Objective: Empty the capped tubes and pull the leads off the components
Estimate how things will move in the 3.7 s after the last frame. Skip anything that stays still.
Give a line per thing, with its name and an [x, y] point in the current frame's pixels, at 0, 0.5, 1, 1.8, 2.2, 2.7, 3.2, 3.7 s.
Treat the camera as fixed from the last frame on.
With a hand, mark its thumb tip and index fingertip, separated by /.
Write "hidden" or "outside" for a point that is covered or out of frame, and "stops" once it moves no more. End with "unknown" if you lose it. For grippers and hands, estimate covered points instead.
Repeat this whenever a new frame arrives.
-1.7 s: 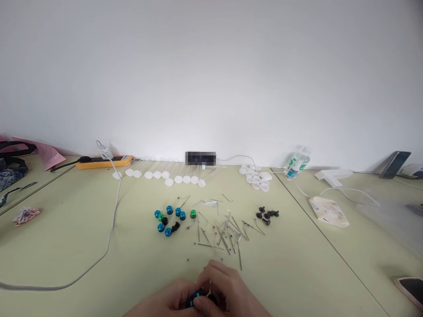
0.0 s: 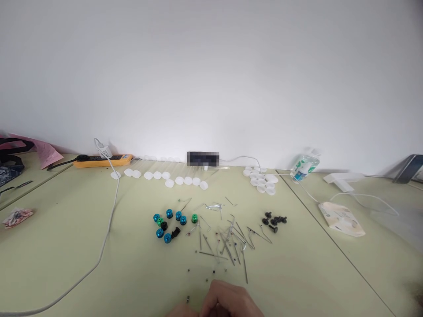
small blue and black component cluster: hidden hidden outside [207, 269] [202, 245] [203, 252] stops

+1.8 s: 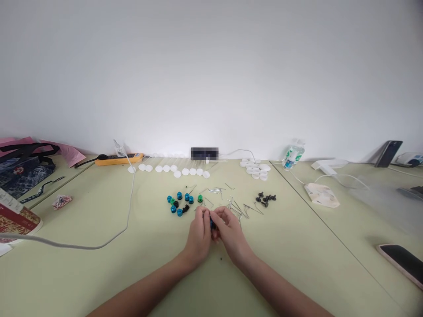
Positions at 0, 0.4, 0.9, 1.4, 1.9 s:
small blue and black component cluster: [212, 224] [208, 209] [209, 213] stops
left hand: [210, 212]/[213, 217] [205, 201]/[208, 209] [207, 203]/[208, 212] [206, 202]/[207, 214] [209, 202]/[210, 211]
right hand: [212, 212]/[213, 218] [210, 210]/[211, 207] [210, 211]/[212, 210] [210, 214]/[209, 213] [212, 206]/[210, 208]

